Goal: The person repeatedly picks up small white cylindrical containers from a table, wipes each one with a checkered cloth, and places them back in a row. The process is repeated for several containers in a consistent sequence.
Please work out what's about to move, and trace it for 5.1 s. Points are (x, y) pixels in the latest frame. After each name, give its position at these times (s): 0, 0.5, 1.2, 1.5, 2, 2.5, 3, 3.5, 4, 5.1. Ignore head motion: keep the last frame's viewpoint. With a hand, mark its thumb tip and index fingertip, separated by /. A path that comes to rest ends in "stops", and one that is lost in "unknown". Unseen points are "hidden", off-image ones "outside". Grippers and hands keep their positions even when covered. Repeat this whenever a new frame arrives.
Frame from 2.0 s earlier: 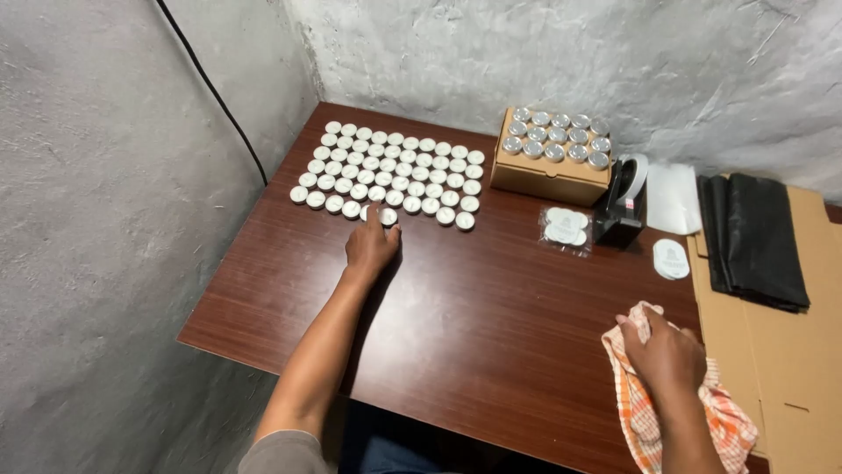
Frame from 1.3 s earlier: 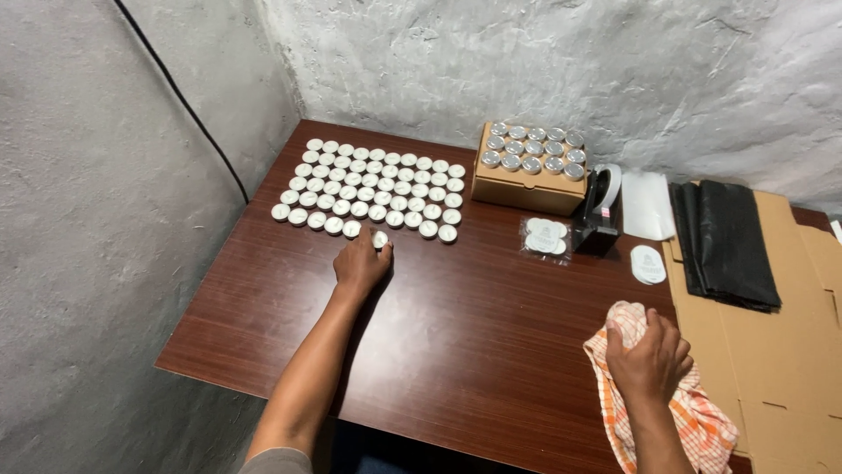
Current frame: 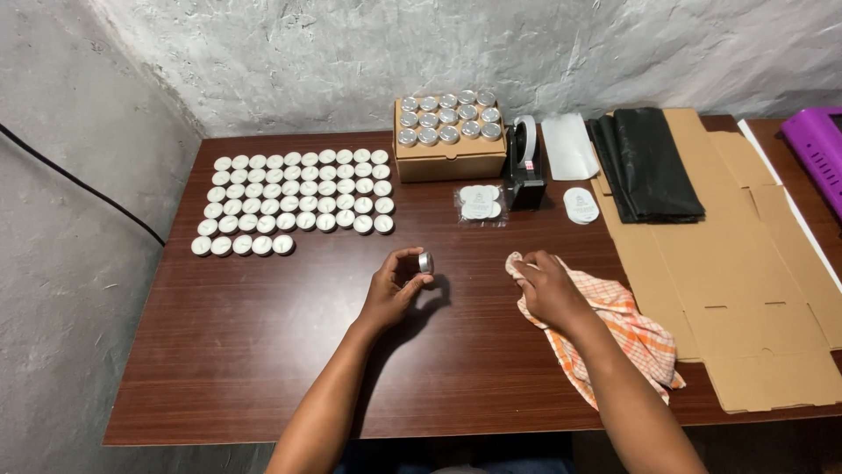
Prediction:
white tealight candle in metal cup: (425, 263) (439, 282) (445, 297) (447, 296) (447, 296) (448, 282) (448, 274) (446, 254) (455, 247) (450, 254)
orange and white checkered cloth: (603, 329) (569, 327) (548, 318) (549, 319) (548, 320) (549, 320) (549, 315) (537, 313) stops
left hand: (429, 278)/(419, 251) (440, 301)/(435, 270) (445, 309)/(445, 281) (450, 314)/(449, 285) (447, 313)/(440, 269) (449, 295)/(445, 271) (453, 286)/(444, 265) (447, 262)/(441, 240) (456, 258)/(451, 231) (452, 256)/(445, 231)
right hand: (522, 285)/(515, 267) (488, 294)/(475, 280) (457, 309)/(443, 297) (458, 301)/(445, 290) (457, 299)/(449, 281) (460, 295)/(456, 279) (463, 294)/(451, 281) (457, 262)/(446, 248) (472, 254)/(461, 235) (464, 264)/(451, 248)

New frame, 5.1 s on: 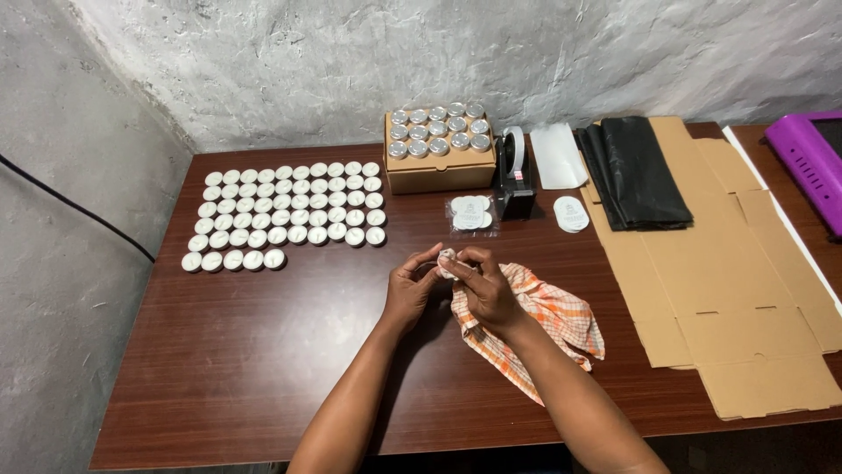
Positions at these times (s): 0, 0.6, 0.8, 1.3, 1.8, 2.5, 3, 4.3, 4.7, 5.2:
white tealight candle in metal cup: (443, 265) (451, 268) (449, 267) (441, 261) (440, 261) (449, 276) (450, 275) (447, 277) (455, 280) (449, 273)
left hand: (445, 267)/(438, 241) (447, 278)/(441, 246) (447, 277)/(445, 248) (439, 267)/(437, 250) (445, 269)/(436, 251) (453, 279)/(452, 262) (448, 283)/(444, 248) (450, 282)/(447, 262) (454, 287)/(456, 265) (448, 281)/(447, 255)
right hand: (457, 275)/(444, 259) (464, 269)/(451, 250) (464, 269)/(454, 250) (457, 278)/(452, 257) (456, 281)/(448, 262) (458, 282)/(443, 262) (464, 277)/(452, 256) (459, 288)/(449, 277) (469, 280)/(455, 266) (469, 278)/(460, 261)

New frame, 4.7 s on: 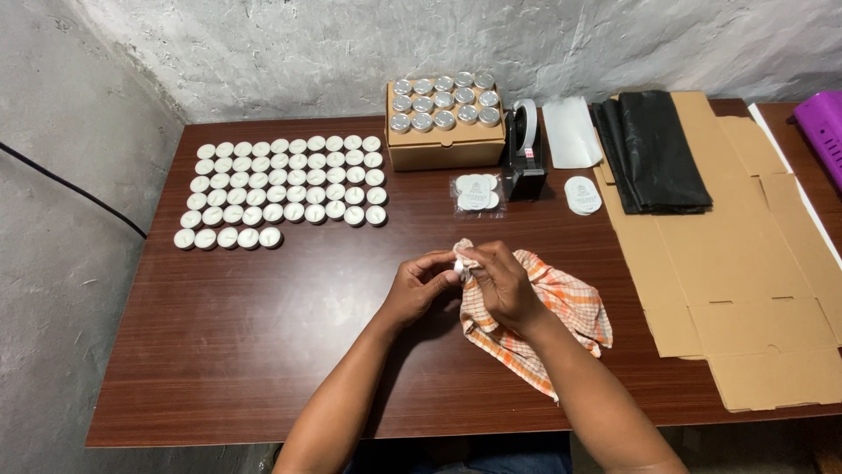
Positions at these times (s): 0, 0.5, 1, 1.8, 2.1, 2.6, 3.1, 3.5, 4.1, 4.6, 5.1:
white tealight candle in metal cup: (459, 266) (452, 258) (446, 248) (457, 264) (457, 264) (448, 251) (450, 252) (454, 257) (443, 247) (461, 246) (472, 234)
orange and white checkered cloth: (535, 308) (535, 309) (533, 309) (535, 311) (536, 311) (534, 310) (533, 309) (534, 309) (549, 318) (568, 318) (570, 317)
left hand: (457, 273)/(460, 250) (451, 267)/(451, 239) (447, 261)/(441, 237) (456, 274)/(456, 241) (455, 273)/(453, 237) (447, 265)/(441, 238) (453, 268)/(444, 244) (455, 268)/(448, 242) (448, 259)/(441, 233) (464, 260)/(455, 222) (476, 246)/(469, 212)
right hand: (473, 266)/(460, 251) (473, 264)/(464, 245) (458, 275)/(455, 256) (469, 269)/(455, 254) (474, 266)/(463, 248) (461, 270)/(459, 252) (462, 275)/(458, 257) (467, 273)/(459, 257) (500, 276)/(488, 262) (535, 258)/(526, 247) (533, 258)/(524, 248)

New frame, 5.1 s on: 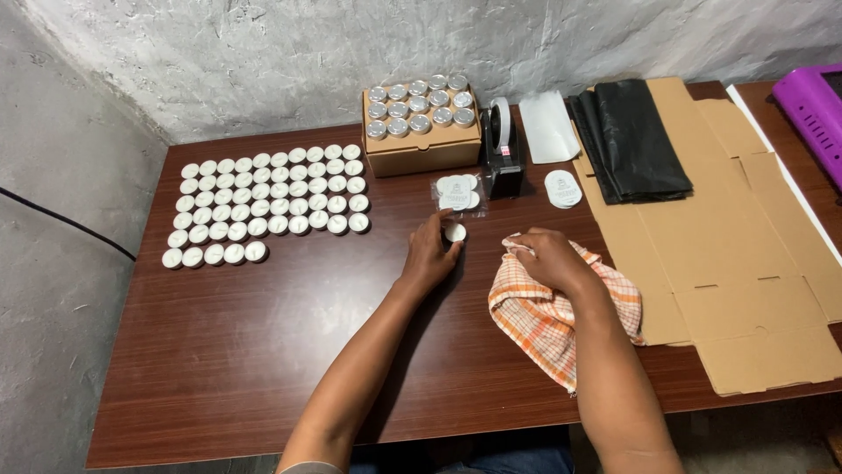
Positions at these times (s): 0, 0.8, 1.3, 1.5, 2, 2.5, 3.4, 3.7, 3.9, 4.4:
white tealight candle in metal cup: (255, 250) (255, 250) (255, 252) (255, 251) (264, 254) (311, 245) (420, 260) (431, 271) (432, 274) (437, 278)
orange and white checkered cloth: (555, 308) (557, 311) (553, 306) (551, 305) (554, 310) (554, 308) (531, 301) (525, 302) stops
left hand: (459, 244)/(450, 211) (341, 246)/(329, 227) (270, 254)/(242, 245) (269, 253)/(243, 244) (277, 258)/(253, 250) (327, 252)/(304, 238) (426, 278)/(415, 251) (434, 286)/(429, 255) stops
right hand: (515, 252)/(506, 242) (517, 253)/(509, 241) (517, 250)/(512, 243) (515, 251)/(510, 242) (513, 253)/(505, 242) (513, 255)/(503, 244) (451, 273)/(443, 257) (441, 286)/(432, 272) (440, 289)/(428, 271) (447, 276)/(436, 261)

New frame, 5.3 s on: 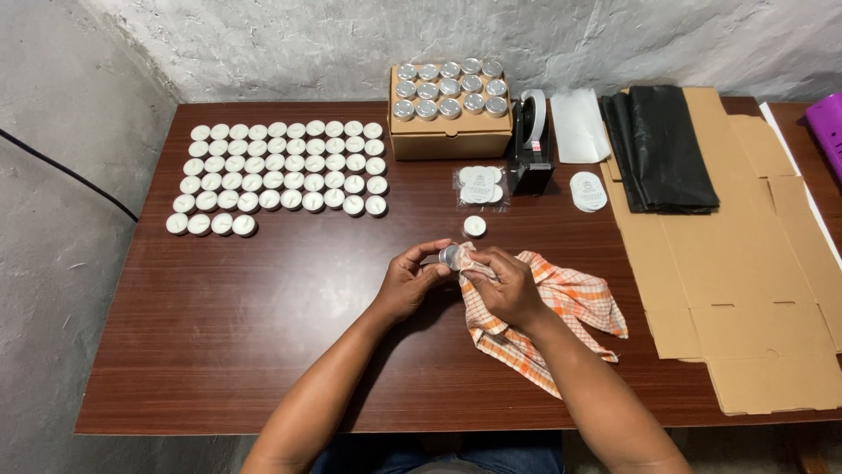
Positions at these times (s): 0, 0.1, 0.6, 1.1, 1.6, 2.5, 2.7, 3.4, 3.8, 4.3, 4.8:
white tealight candle in metal cup: (450, 257) (449, 255) (448, 260) (453, 272) (455, 274) (447, 256) (447, 256) (455, 277) (455, 271) (451, 263) (450, 258)
left hand: (447, 267)/(447, 241) (449, 267)/(447, 242) (452, 275)/(446, 249) (452, 283)/(449, 257) (453, 286)/(456, 251) (446, 268)/(442, 245) (448, 267)/(444, 245) (452, 285)/(455, 258) (450, 282)/(451, 253) (446, 270)/(450, 246) (453, 272)/(448, 253)
right hand: (463, 271)/(464, 256) (462, 272)/(464, 259) (461, 277)/(457, 266) (463, 284)/(451, 271) (468, 275)/(462, 260) (462, 276)/(464, 263) (460, 278)/(457, 268) (464, 274)/(457, 264) (468, 272)/(464, 258) (467, 272)/(463, 257) (460, 280)/(460, 266)

